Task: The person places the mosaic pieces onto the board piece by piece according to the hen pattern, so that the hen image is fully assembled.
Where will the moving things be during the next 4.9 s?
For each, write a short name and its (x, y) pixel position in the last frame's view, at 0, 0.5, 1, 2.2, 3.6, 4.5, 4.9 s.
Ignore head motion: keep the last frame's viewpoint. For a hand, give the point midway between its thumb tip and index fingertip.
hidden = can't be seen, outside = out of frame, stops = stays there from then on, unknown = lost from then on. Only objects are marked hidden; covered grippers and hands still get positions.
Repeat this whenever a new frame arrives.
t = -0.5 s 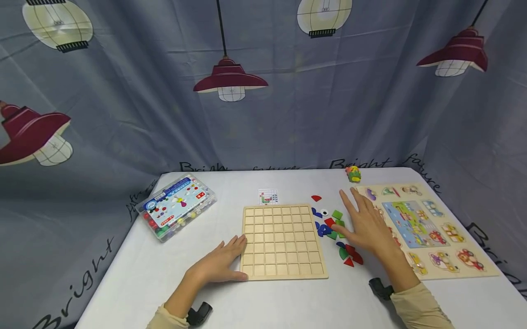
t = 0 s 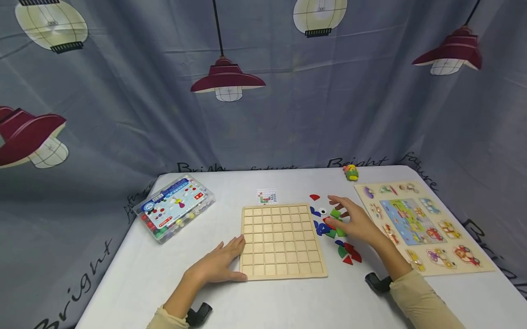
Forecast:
red quarter-circle mosaic piece: (315, 197) (315, 197) (315, 197) (315, 198) (283, 206) (259, 216) (257, 220)
right hand: (332, 208) (327, 206) (321, 200) (321, 200) (288, 208) (264, 219) (261, 223)

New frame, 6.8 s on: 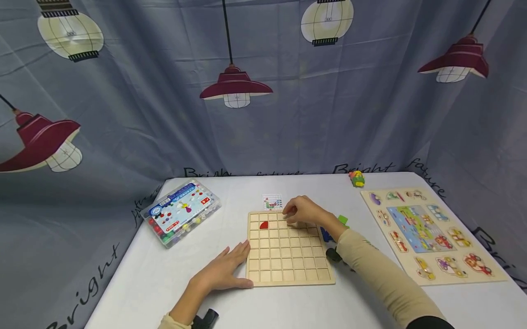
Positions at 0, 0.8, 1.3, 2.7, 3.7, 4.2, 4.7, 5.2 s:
white eye mosaic piece: hidden hidden (331, 218) (332, 218) (302, 222) (285, 223) (275, 229) (264, 233)
right hand: (290, 220) (324, 218) (333, 220) (335, 220) (306, 225) (290, 227) (279, 234) (269, 237)

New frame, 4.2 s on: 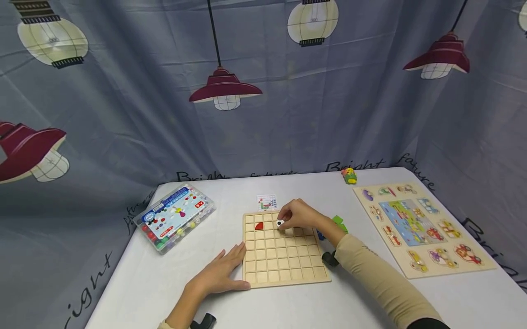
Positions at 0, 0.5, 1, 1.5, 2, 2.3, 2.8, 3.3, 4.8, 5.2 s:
white eye mosaic piece: (280, 223) (270, 230) (259, 234) stops
right hand: (285, 227) (274, 234) (264, 238) (263, 238) (265, 235) (270, 233) (283, 230) (300, 225) (332, 222) (337, 229)

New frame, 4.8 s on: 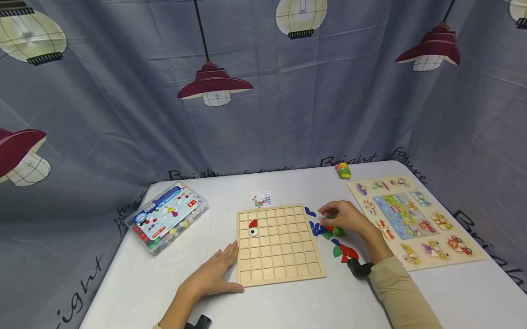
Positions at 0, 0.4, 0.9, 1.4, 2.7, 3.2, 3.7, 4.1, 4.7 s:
red triangle mosaic piece: (329, 228) (329, 228) (329, 228) (329, 228) (330, 227) (329, 227) (329, 227) (330, 227) (315, 224)
right hand: (326, 218) (332, 225) (335, 230) (336, 233) (336, 232) (335, 231) (334, 231) (335, 231) (320, 228)

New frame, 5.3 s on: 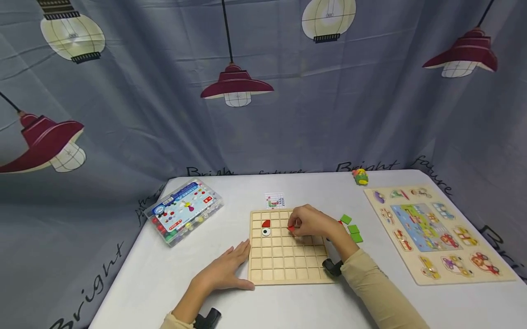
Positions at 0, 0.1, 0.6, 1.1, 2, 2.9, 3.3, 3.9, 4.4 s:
red triangle mosaic piece: (291, 228) (286, 228) (266, 230) (257, 233) stops
right hand: (296, 232) (291, 232) (270, 234) (263, 238) (263, 237) (264, 237) (263, 237) (267, 235) (284, 230)

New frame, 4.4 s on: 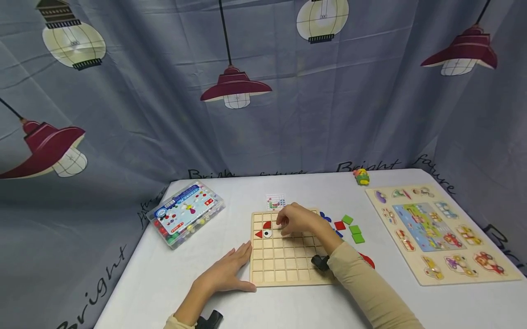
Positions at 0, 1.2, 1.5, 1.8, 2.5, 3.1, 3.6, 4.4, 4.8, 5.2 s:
light green square mosaic piece: (348, 219) hidden hidden hidden (347, 218) (347, 217) (348, 219) (345, 219) (334, 221) (320, 226)
right hand: (285, 231) (328, 223) (339, 221) (346, 221) (352, 220) (352, 220) (352, 221) (349, 221) (338, 224) (325, 229)

